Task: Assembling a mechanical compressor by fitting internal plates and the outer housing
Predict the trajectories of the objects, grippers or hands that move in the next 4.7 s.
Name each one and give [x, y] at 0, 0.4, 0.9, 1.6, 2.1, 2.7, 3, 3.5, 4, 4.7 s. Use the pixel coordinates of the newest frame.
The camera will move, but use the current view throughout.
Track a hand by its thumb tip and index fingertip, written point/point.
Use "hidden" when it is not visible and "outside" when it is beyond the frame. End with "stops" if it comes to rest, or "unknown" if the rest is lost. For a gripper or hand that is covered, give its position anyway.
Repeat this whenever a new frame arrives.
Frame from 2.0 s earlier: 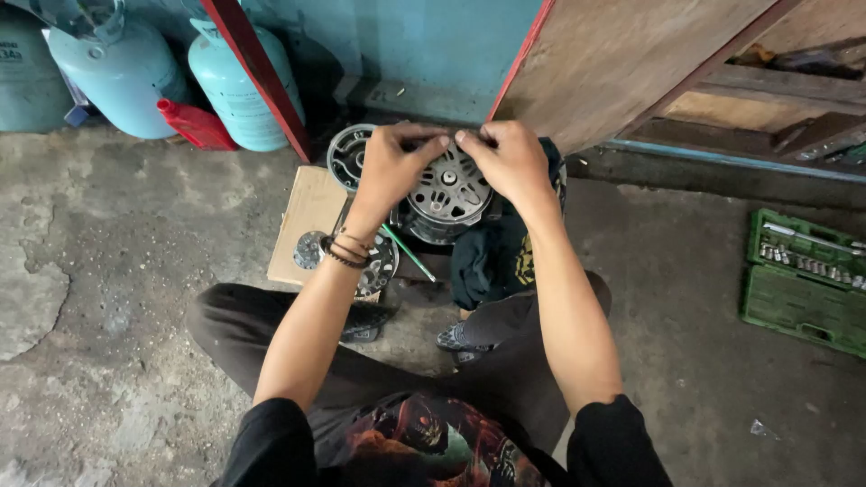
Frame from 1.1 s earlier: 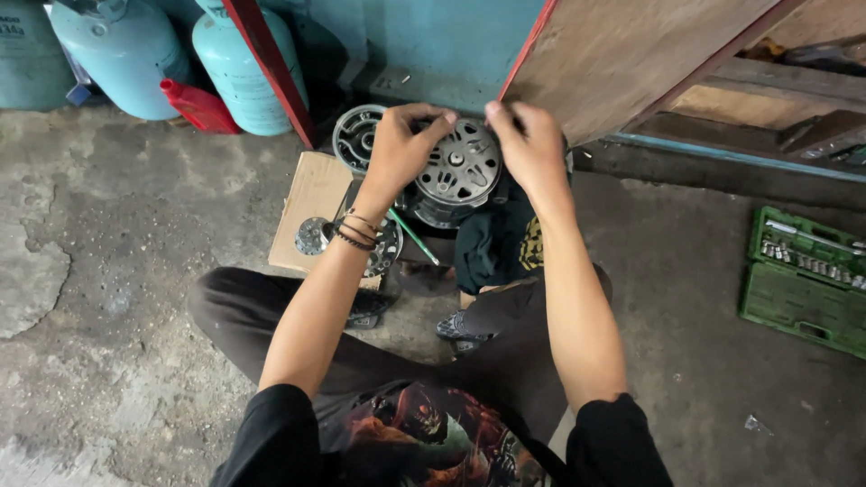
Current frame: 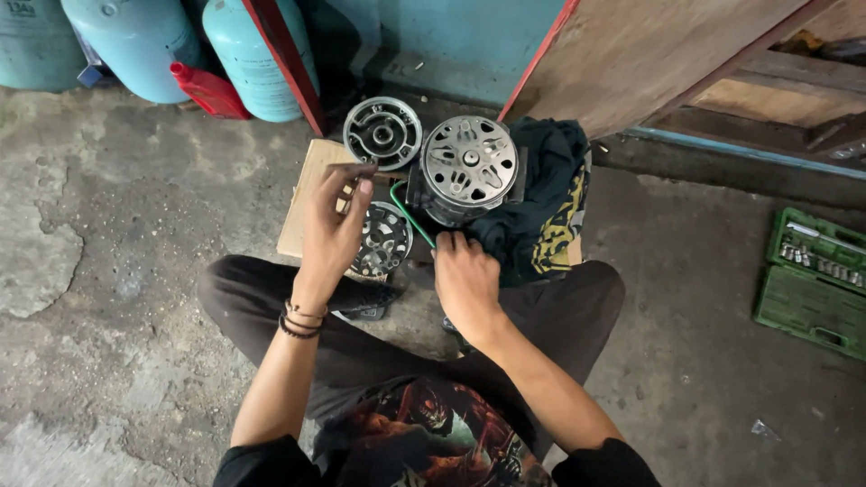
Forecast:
green L-shaped wrench: [413, 221] [422, 217] [473, 214] [509, 149] [505, 148] [504, 151] [499, 149] [505, 150] [516, 151] [509, 159]
left hand: [370, 183]/[378, 171] [363, 211]/[362, 183] [393, 219]/[383, 184] [517, 220]/[492, 154] [517, 217]/[492, 153] [505, 215]/[455, 121] [503, 216]/[452, 124] [508, 190]/[458, 120] [509, 186]/[461, 117] [511, 188]/[461, 124]
right hand: [435, 253]/[444, 244] [444, 243]/[445, 226] [507, 247]/[495, 250] [532, 193]/[531, 194] [527, 193]/[526, 190] [527, 200]/[529, 198] [522, 198]/[524, 198] [527, 195]/[528, 197] [530, 199]/[527, 195] [524, 201]/[526, 201]

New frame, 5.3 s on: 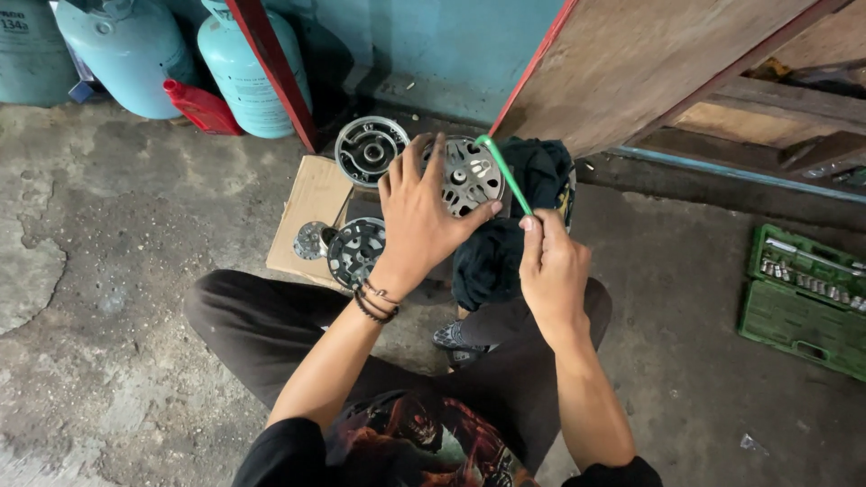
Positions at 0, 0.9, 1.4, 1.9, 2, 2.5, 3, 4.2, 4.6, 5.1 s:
green L-shaped wrench: [510, 180] [524, 196] [522, 192] [531, 197] [524, 216] [425, 271] [415, 260] [386, 228] [388, 228] [397, 218]
dark cut-out gasket disc: [359, 252] [359, 252] [359, 252] [359, 252] [359, 252] [359, 252] [353, 250] [288, 232] stops
left hand: [503, 207]/[443, 134] [466, 218]/[431, 150] [446, 225]/[426, 166] [379, 224]/[383, 220] [365, 229]/[365, 229] [302, 236]/[303, 229] [343, 252]/[338, 253] [277, 242]/[291, 246] [277, 249]/[290, 252] [273, 251]/[285, 250]
right hand: [530, 219]/[523, 219] [544, 244]/[534, 242] [542, 237]/[534, 235] [555, 245]/[538, 246] [548, 266]/[533, 265] [475, 295]/[476, 289] [466, 286]/[467, 282] [427, 252]/[431, 246] [426, 256]/[436, 253] [383, 285]/[399, 270]

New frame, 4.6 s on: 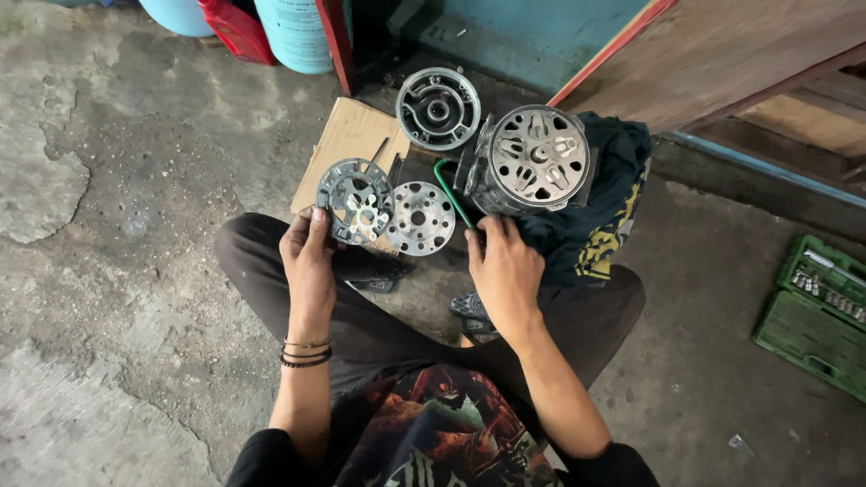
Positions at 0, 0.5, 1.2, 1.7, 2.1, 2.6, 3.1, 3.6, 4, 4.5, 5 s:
dark cut-out gasket disc: [355, 200] [350, 196] [352, 196] [385, 195] [452, 208] [510, 217] stops
silver perforated valve plate: [418, 218] [418, 218] [413, 220] [463, 235] [533, 226] [561, 201] [559, 205] [548, 222] [545, 232] [534, 255] [541, 233]
left hand: [319, 208]/[331, 212] [313, 209]/[324, 209] [311, 210]/[322, 211] [334, 207]/[342, 207] [381, 207]/[378, 216] [383, 203]/[369, 192] [516, 219]/[513, 185] [523, 226]/[510, 231] [520, 242]/[501, 246] [482, 263]/[488, 267] [497, 235]/[494, 226]
right hand: [470, 233]/[480, 231] [423, 258]/[440, 245] [427, 250]/[425, 265] [476, 271]/[473, 284] [538, 270]/[535, 277] [561, 241]/[559, 257] [551, 247]/[552, 257] [548, 250]/[547, 257] [552, 258]/[556, 270] [546, 282]/[545, 291] [571, 250]/[566, 256]

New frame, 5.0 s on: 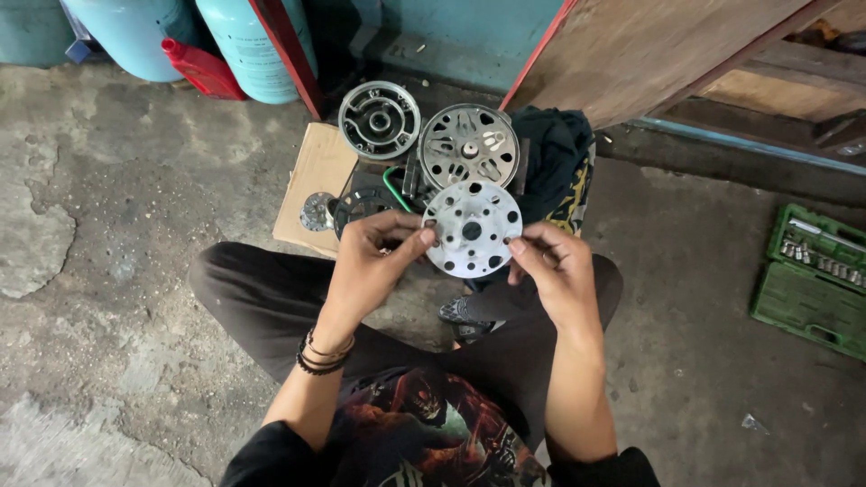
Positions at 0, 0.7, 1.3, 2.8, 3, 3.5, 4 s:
silver perforated valve plate: [471, 230] [474, 223] [481, 240] [475, 179] [478, 175] [490, 130] [487, 125]
left hand: [433, 237]/[432, 229] [424, 229]/[433, 221] [442, 252]/[440, 241] [431, 205]/[426, 162] [432, 198]/[428, 157] [442, 160]/[437, 101] [437, 154]/[440, 98]
right hand: [516, 244]/[514, 250] [522, 237]/[515, 230] [524, 253]/[519, 237] [508, 213]/[528, 165] [505, 212]/[528, 161] [506, 188]/[547, 110] [501, 187]/[540, 115]

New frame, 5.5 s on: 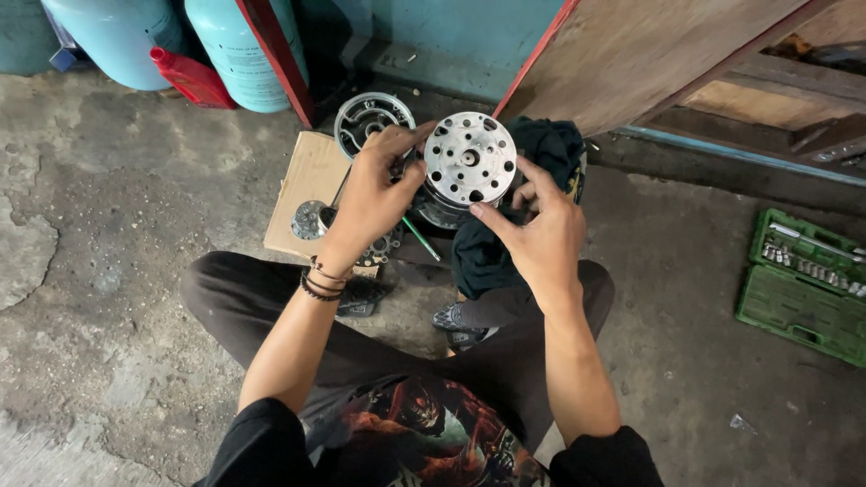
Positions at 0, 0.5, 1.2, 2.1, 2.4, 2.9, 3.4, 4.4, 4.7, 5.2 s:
left hand: [423, 167]/[433, 124] [415, 171]/[428, 128] [420, 174]/[432, 132] [421, 177]/[433, 138] [424, 178]/[436, 139] [424, 177]/[436, 138] [447, 187]/[434, 137] stops

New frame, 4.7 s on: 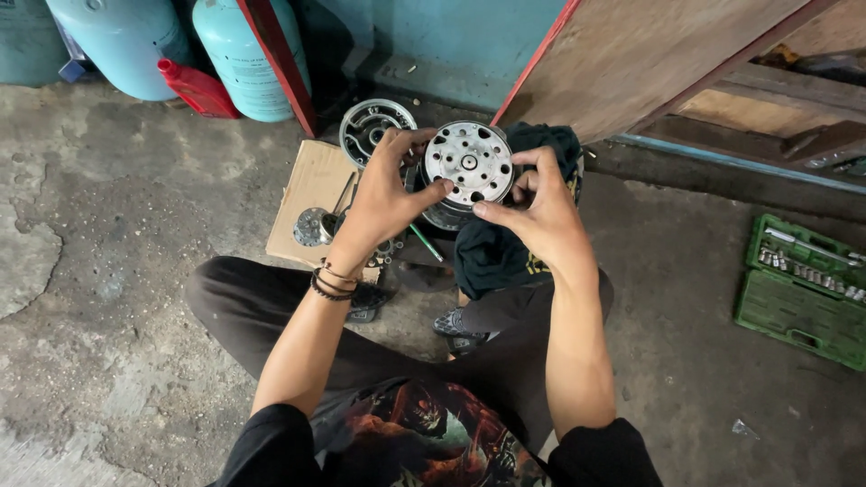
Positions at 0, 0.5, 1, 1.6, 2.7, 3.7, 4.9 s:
dark cloth with yellow print: [502, 249] [502, 249] [502, 249] [544, 215] [525, 194] [520, 184] [528, 200]
left hand: [452, 189]/[434, 135] [449, 186]/[438, 122] [438, 190]/[442, 174] [492, 234]/[441, 127] [481, 228]/[444, 125] [472, 216]/[440, 123] [474, 237]/[422, 139]
right hand: [475, 205]/[512, 163] [479, 212]/[515, 158] [514, 221]/[516, 212] [579, 222]/[582, 211] [483, 186]/[480, 169] [452, 146]/[462, 133] [553, 184]/[554, 179]

